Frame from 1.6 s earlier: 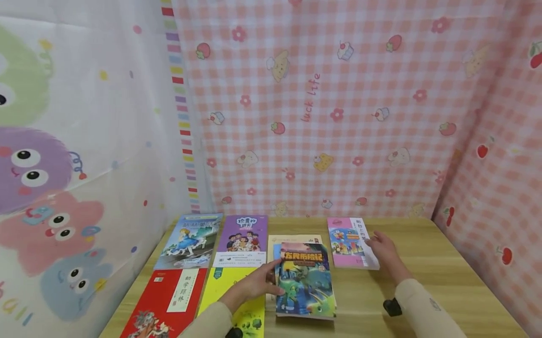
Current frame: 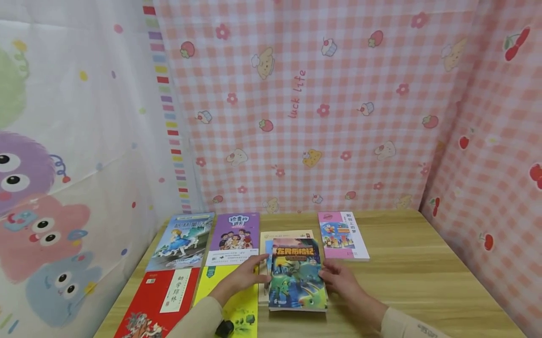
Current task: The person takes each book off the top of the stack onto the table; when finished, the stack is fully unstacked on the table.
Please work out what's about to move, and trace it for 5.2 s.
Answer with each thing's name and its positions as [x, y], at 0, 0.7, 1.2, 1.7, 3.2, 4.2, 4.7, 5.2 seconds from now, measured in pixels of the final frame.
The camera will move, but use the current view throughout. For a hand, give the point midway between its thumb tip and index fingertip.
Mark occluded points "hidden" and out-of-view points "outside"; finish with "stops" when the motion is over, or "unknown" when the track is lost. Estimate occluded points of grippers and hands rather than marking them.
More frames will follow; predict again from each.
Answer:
dark green adventure book: [297, 273] [297, 274] [298, 274] [300, 271] [326, 257] [389, 241] [390, 237] [386, 235]
right hand: [319, 263] [315, 267] [316, 268] [318, 264] [340, 245] [404, 229] [412, 230] [406, 220]

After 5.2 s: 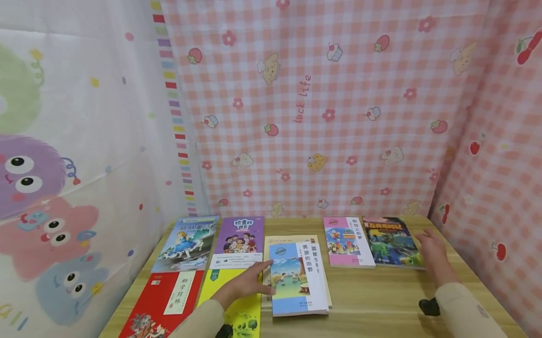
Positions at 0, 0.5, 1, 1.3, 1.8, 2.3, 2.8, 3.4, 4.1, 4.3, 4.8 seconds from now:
light blue book with white title strip: [298, 277] [298, 277] [298, 277] [290, 284] [302, 281] [310, 281] [318, 282] [320, 284] [349, 286] [357, 287] [363, 296]
right hand: [414, 226] [365, 235] [325, 261] [323, 264] [322, 263] [327, 263] [334, 268] [338, 269] [365, 270] [372, 272] [378, 281]

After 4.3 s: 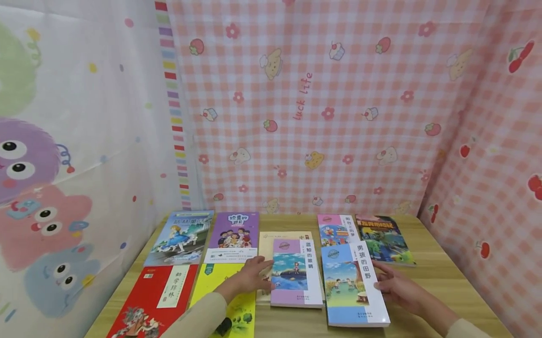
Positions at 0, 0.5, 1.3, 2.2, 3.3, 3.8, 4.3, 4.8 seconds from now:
light blue book with white title strip: [353, 282] [357, 291] [357, 302] stops
lilac book with sea picture: [296, 271] [296, 271] [296, 271] [296, 271] [296, 271] [292, 258] [293, 258] [318, 259]
right hand: [365, 268] [370, 277] [377, 280] [331, 260] [318, 260] [315, 256] [309, 258] [328, 256]

